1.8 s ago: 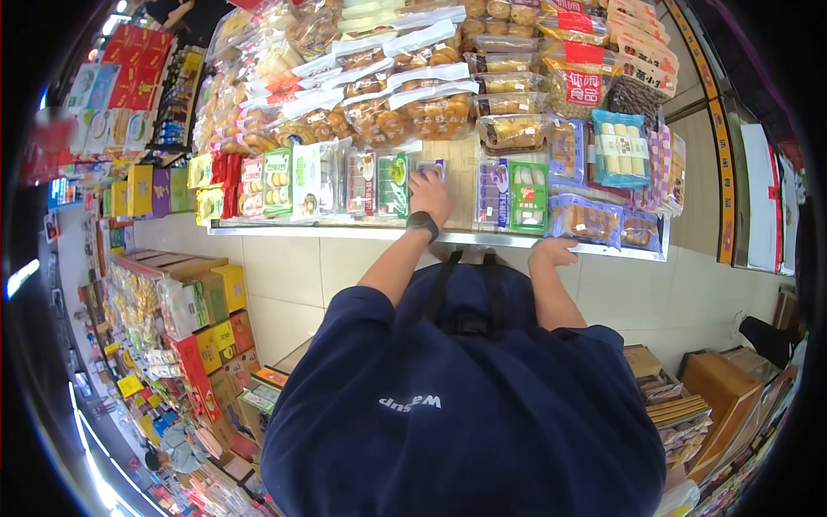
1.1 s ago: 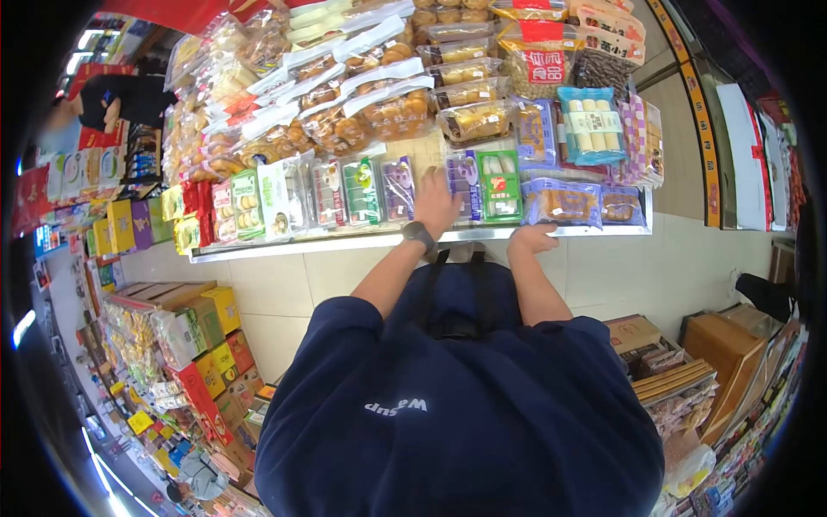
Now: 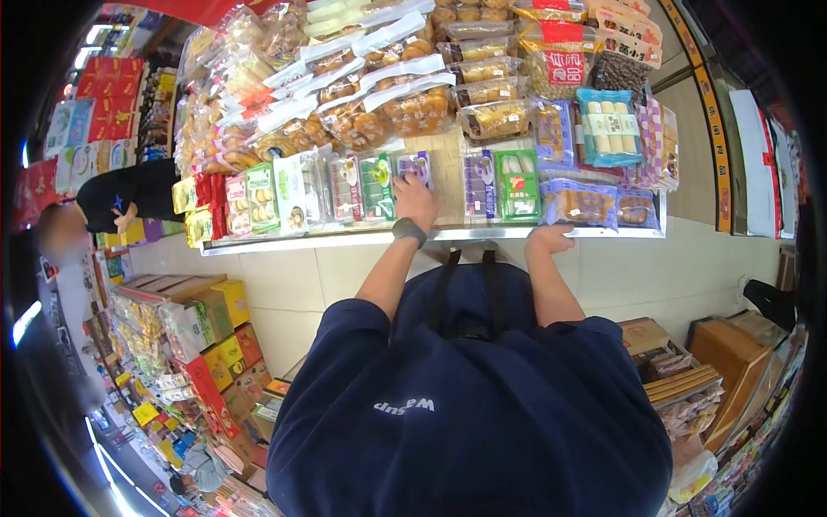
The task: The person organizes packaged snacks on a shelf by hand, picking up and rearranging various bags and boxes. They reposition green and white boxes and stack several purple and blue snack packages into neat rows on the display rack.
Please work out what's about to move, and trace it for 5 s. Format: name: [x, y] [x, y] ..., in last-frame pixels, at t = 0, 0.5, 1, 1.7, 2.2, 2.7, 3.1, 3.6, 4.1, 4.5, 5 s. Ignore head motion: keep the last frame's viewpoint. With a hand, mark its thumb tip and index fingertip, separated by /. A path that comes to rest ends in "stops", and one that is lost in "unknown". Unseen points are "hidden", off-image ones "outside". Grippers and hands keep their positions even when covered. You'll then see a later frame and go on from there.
small purple snack box: [479, 185] [479, 185] [474, 179] [413, 182] [418, 182] [417, 185] [409, 182] stops
green snack box with red label: [517, 185] [517, 185] [517, 185] [517, 185] [517, 185] [517, 185] [517, 185] [518, 183] [506, 182] [451, 183] [451, 180]
left hand: [426, 191]/[410, 182] [458, 188]/[437, 171] [491, 196]/[467, 174] [434, 192]/[408, 175] [436, 190]/[410, 167] [471, 202]/[462, 177] [455, 183]/[432, 166] [534, 203]/[516, 193] [504, 194]/[498, 194] [456, 202]/[452, 203] [470, 217]/[482, 196]
right hand: [572, 225]/[566, 235] [573, 226]/[567, 236] [573, 225]/[566, 235] [573, 225]/[566, 236] [571, 225]/[565, 235] [573, 224]/[568, 236] [573, 225]/[568, 236] [572, 225]/[567, 236] [573, 224]/[567, 234] [572, 224]/[569, 235] [598, 242]/[603, 248]

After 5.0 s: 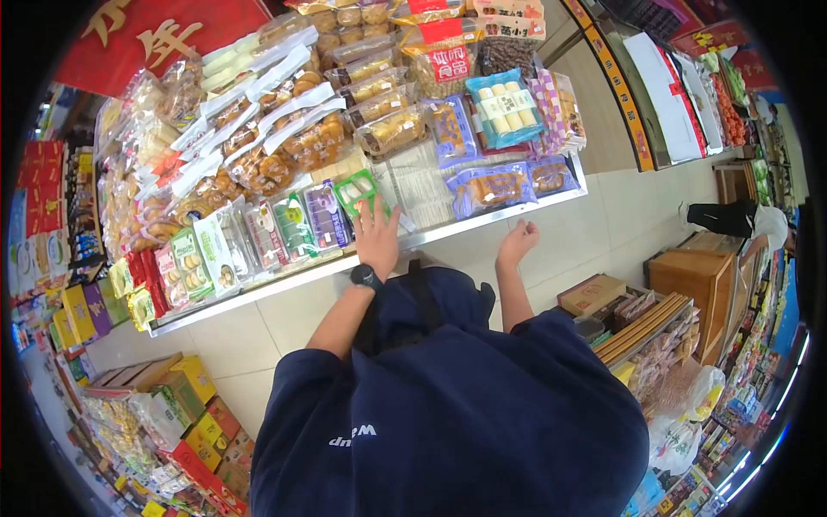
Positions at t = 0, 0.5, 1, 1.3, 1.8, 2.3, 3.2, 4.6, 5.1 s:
lavender pastry packet: [491, 189] [485, 184] [440, 192] [412, 177] [405, 175] [408, 179] [400, 187] stops
lavender pastry packet: hidden hidden [489, 190] [489, 190] [489, 190] [489, 190] [472, 181] [387, 167] [387, 173]
left hand: [388, 231]/[394, 208] [371, 231]/[376, 206] [342, 260]/[306, 239] [334, 257]/[306, 238] stops
right hand: [521, 218]/[528, 222] [507, 188]/[515, 187] [469, 194]/[467, 188] [434, 183]/[433, 176] [422, 171]/[429, 167] [428, 180]/[448, 181] [494, 174]/[496, 181] [403, 197]/[386, 159] [409, 197]/[401, 155]

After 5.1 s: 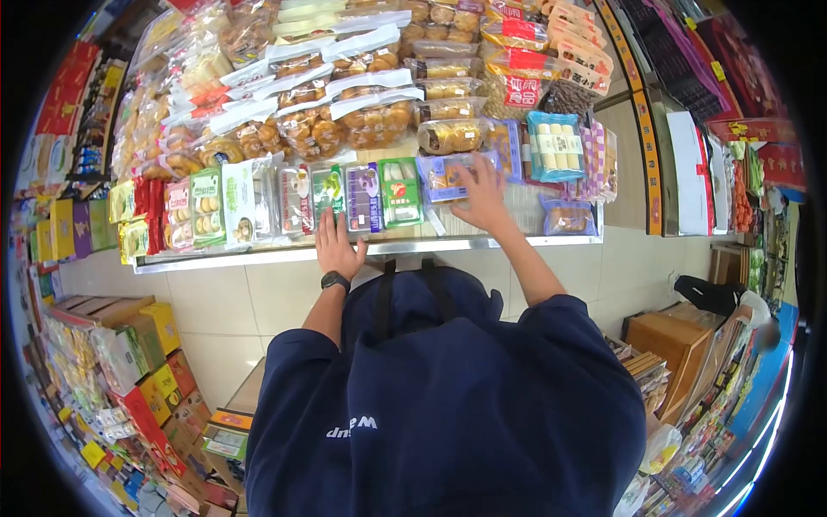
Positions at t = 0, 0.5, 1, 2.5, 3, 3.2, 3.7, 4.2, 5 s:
lavender pastry packet: [503, 149] [503, 149] [503, 149] [469, 178] [460, 161] [465, 157] [463, 159] [476, 159] [471, 163]
lavender pastry packet: [567, 217] [567, 217] [567, 217] [567, 217] [567, 217] [567, 217] [567, 217] [566, 217] [538, 217]
right hand: [456, 203]/[463, 162] [472, 174]/[454, 183] [516, 189]/[510, 197] [457, 216]/[463, 203] [490, 178]/[498, 166] [493, 177]/[505, 156] [473, 171]/[475, 144] [578, 214]/[584, 206] [558, 227]/[561, 220]

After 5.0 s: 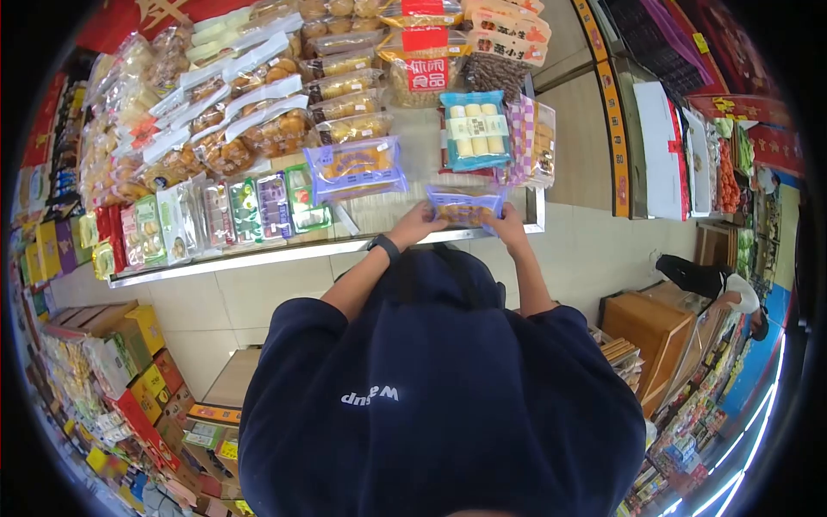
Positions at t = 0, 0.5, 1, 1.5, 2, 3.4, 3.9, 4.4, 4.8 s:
lavender pastry packet: [354, 165] [354, 165] hidden hidden hidden hidden hidden [378, 169] [373, 181]
lavender pastry packet: [465, 207] [461, 202] [366, 168] [355, 157] [356, 151] [362, 167] [372, 165] [382, 181] [381, 210]
left hand: [450, 223]/[433, 201] [443, 238]/[424, 174] [344, 183]/[341, 174] [323, 193]/[290, 197] [362, 160]/[341, 136] [337, 174]/[339, 172] [345, 167]/[348, 168] [350, 189]/[347, 181] [352, 216]/[335, 168]
right hand: [483, 218]/[489, 209] [481, 216]/[469, 177] [401, 180]/[406, 159] [384, 168]/[403, 142] [378, 151]/[383, 121] [390, 166]/[391, 155] [405, 157]/[397, 158] [412, 179]/[405, 162] [407, 202]/[398, 157]

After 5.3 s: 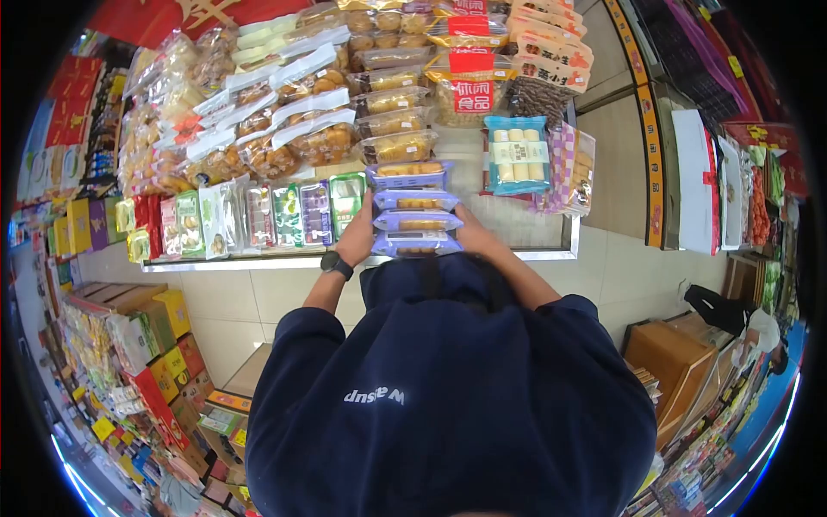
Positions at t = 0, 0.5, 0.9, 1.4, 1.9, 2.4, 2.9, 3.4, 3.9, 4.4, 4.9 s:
lavender pastry packet: [410, 173] [410, 173] [408, 174] [421, 164] [396, 182] stops
lavender pastry packet: [416, 200] [410, 203] [407, 203] [406, 204] [401, 205] [400, 203] stops
lavender pastry packet: [416, 221] [412, 225] [410, 225] [408, 226] [406, 225] [407, 222] [405, 215] [404, 215] [398, 220] stops
lavender pastry packet: [416, 243] [412, 245] [409, 245] [410, 245] [409, 244] [413, 242] [408, 236] [400, 240] [392, 243] stops
left hand: [372, 231]/[369, 191] [415, 259]/[423, 205] [420, 259]/[423, 206] [419, 259]/[418, 209] [418, 259]/[413, 208] [412, 256]/[402, 204] [411, 252]/[399, 197] unknown
right hand: [440, 235]/[440, 204] [447, 237]/[438, 211] [433, 185]/[433, 173] [440, 170]/[447, 139] [399, 190]/[396, 168] [413, 171]/[426, 156] [442, 189]/[422, 191] [441, 171]/[439, 165] [483, 215]/[476, 206] [544, 238]/[539, 230] [538, 236]/[535, 229]

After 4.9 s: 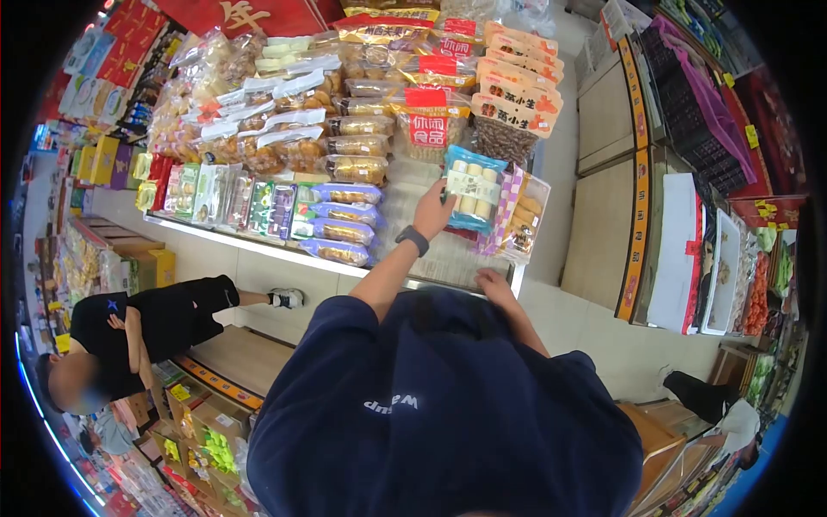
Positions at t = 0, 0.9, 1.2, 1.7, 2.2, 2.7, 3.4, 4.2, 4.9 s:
teal pack of white rolls: [472, 190] [409, 187] [412, 188] [410, 189] [412, 191] [415, 192] [410, 211] [419, 208] [402, 141]
left hand: [456, 199]/[448, 180] [417, 201]/[397, 177] [427, 211]/[403, 183] [425, 220]/[403, 194] [401, 206]/[403, 209] [407, 202]/[409, 201] [402, 231]/[403, 225] [388, 220]/[389, 195] [394, 143]/[387, 127]
right hand: [476, 278]/[478, 271] [473, 278]/[478, 272] [471, 278]/[476, 272] [454, 268]/[455, 262] [445, 262]/[444, 258] [446, 263]/[445, 260] [445, 253]/[438, 254] [434, 226]/[429, 201] [441, 230]/[434, 230]

